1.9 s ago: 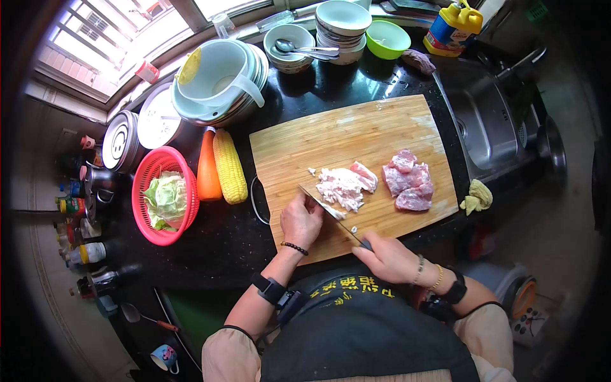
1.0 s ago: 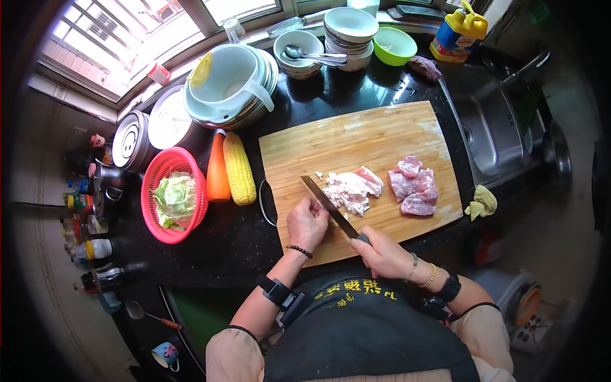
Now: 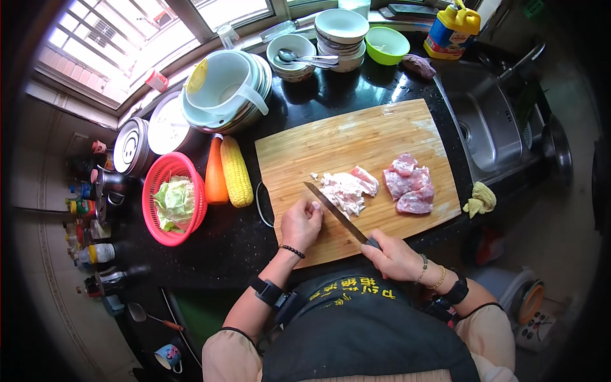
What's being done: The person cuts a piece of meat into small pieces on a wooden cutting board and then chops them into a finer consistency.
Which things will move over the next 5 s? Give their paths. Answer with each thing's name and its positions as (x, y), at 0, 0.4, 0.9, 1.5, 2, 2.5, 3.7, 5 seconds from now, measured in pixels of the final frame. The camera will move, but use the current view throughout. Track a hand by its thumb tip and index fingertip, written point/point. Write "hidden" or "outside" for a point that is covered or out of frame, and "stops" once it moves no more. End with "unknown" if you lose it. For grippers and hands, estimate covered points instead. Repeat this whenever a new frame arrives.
kitchen knife with dark handle: (340, 217) (331, 220) (336, 221) (324, 213) (318, 207) (317, 205) (323, 209) (322, 213)
right hand: (363, 249)/(370, 247) (351, 251)/(364, 242) (359, 250)/(368, 243) (345, 242)/(356, 234) (339, 237)/(351, 234) (339, 235)/(347, 237) (343, 240)/(354, 232) (343, 242)/(355, 239)

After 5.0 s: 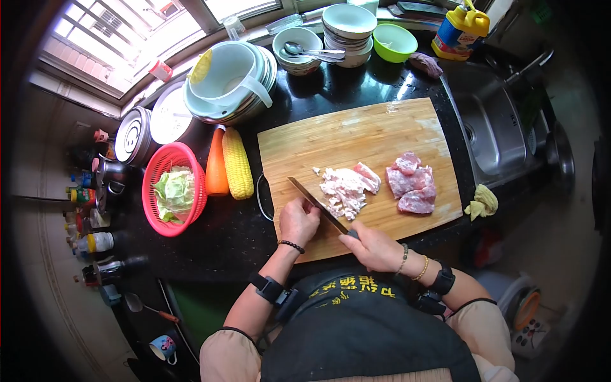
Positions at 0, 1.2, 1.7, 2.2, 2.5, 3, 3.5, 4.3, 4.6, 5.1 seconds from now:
kitchen knife with dark handle: (323, 208) (355, 241) (347, 239) (358, 214) (344, 212) (361, 222) (363, 222) (344, 216) (321, 240) (345, 211)
long strip of fatty pork: hidden (360, 180) (359, 181) (304, 150) (281, 189) (312, 194) (308, 196) (302, 202) (262, 188) (311, 201)
left hand: (315, 207)/(310, 210) (325, 166)/(321, 166) (348, 181)/(346, 176) (299, 158)/(300, 149) (282, 193)/(282, 182) (314, 203)/(312, 205) (303, 206)/(305, 209) (304, 206)/(293, 206) (262, 193)/(265, 194) (306, 202)/(295, 205)
right hand: (342, 239)/(355, 236) (381, 271)/(389, 262) (371, 267)/(385, 257) (378, 246)/(387, 240) (365, 242)/(372, 241) (385, 250)/(391, 252) (386, 250)/(393, 254) (361, 257)/(368, 247) (344, 271)/(351, 263) (361, 245)/(367, 235)

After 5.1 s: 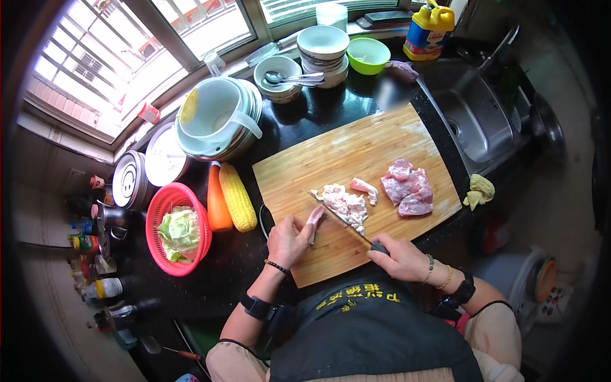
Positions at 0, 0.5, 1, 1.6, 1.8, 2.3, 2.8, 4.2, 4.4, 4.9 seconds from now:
kitchen knife with dark handle: (348, 225) (343, 226) (328, 217) (342, 226) (331, 220) (336, 227) (329, 218) (324, 216) (337, 226) (329, 215)
left hand: (310, 224)/(299, 228) (315, 212)/(311, 215) (317, 211)/(313, 213) (317, 208)/(313, 217) (318, 208)/(314, 213) (318, 210)/(313, 213) (314, 207)/(310, 214) (316, 213)/(311, 214) stops
right hand: (370, 255)/(373, 245) (367, 259)/(372, 243) (350, 249)/(358, 237) (365, 260)/(371, 247) (353, 251)/(360, 238) (360, 259)/(367, 245) (352, 245)/(358, 236) (346, 244)/(352, 233) (361, 255)/(368, 246) (350, 244)/(359, 240)

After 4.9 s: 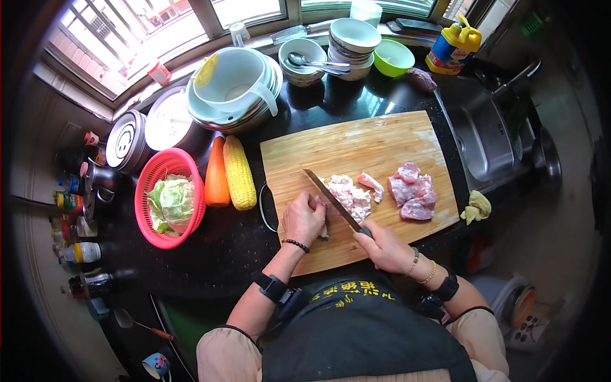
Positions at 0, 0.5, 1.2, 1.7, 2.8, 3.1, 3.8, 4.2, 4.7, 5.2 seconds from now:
kitchen knife with dark handle: (337, 204) (321, 204) (325, 205) (345, 218) (323, 209) (340, 228) (340, 231) (317, 213) (320, 216) (334, 228)
long strip of fatty pork: (321, 214) (320, 216) (318, 212) (316, 214) (310, 210) (313, 212) (310, 217) stops
left hand: (319, 202)/(312, 206) (320, 204)/(314, 203) (322, 207)/(314, 206) (324, 210)/(313, 212) (319, 209)/(312, 210) (320, 209)/(312, 211) (319, 212)/(310, 216) stops
right hand: (355, 237)/(362, 234) (341, 237)/(351, 229) (343, 237)/(352, 231) (367, 252)/(373, 245) (342, 242)/(348, 230) (361, 258)/(369, 250) (362, 263)/(369, 252) (337, 246)/(349, 236) (342, 251)/(354, 242) (354, 258)/(363, 249)

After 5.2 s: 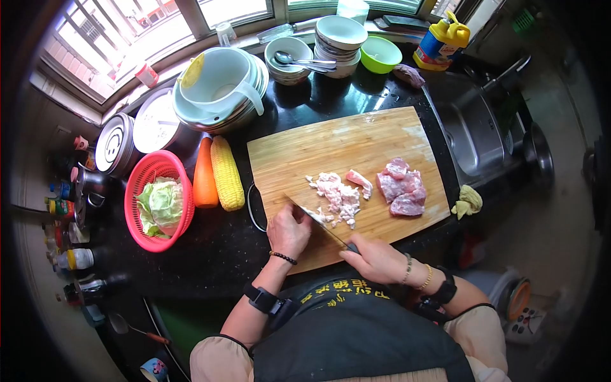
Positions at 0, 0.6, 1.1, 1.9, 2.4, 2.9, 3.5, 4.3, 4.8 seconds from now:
kitchen knife with dark handle: (323, 226) (341, 207) (334, 213) (331, 214) (314, 200) (311, 199) (312, 200) (328, 218) (311, 200)
long strip of fatty pork: (299, 216) (303, 207) (308, 201) (304, 201) (303, 203) stops
left hand: (307, 215)/(299, 214) (304, 211)/(299, 201) (315, 199)/(304, 205) (313, 200)/(304, 204) (311, 202)/(303, 200) (311, 204)/(303, 201) (311, 205)/(303, 206) stops
right hand: (344, 255)/(353, 247) (359, 241)/(365, 243) (354, 246)/(360, 242) (351, 247)/(360, 239) (333, 233)/(342, 225) (330, 232)/(342, 227) (330, 230)/(337, 225) (350, 251)/(358, 244) (331, 232)/(341, 226)

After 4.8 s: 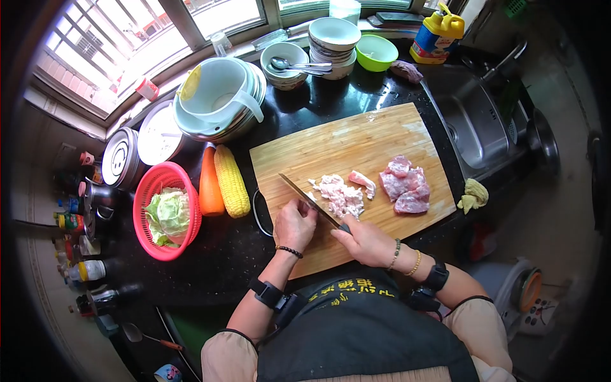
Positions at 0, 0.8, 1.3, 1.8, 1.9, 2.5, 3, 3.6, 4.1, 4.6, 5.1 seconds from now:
kitchen knife with dark handle: (314, 203) (314, 206) (347, 212) (343, 225) (344, 226) (331, 220) (321, 213) (317, 214) (318, 214) (340, 223) (318, 216)
right hand: (334, 234)/(345, 227) (334, 235)/(345, 230) (369, 240)/(376, 239) (370, 250)/(370, 238) (372, 251)/(372, 239) (359, 247)/(359, 236) (346, 238)/(347, 227) (343, 239)/(347, 230) (342, 236)/(342, 229) (366, 247)/(367, 240) (344, 242)/(349, 233)

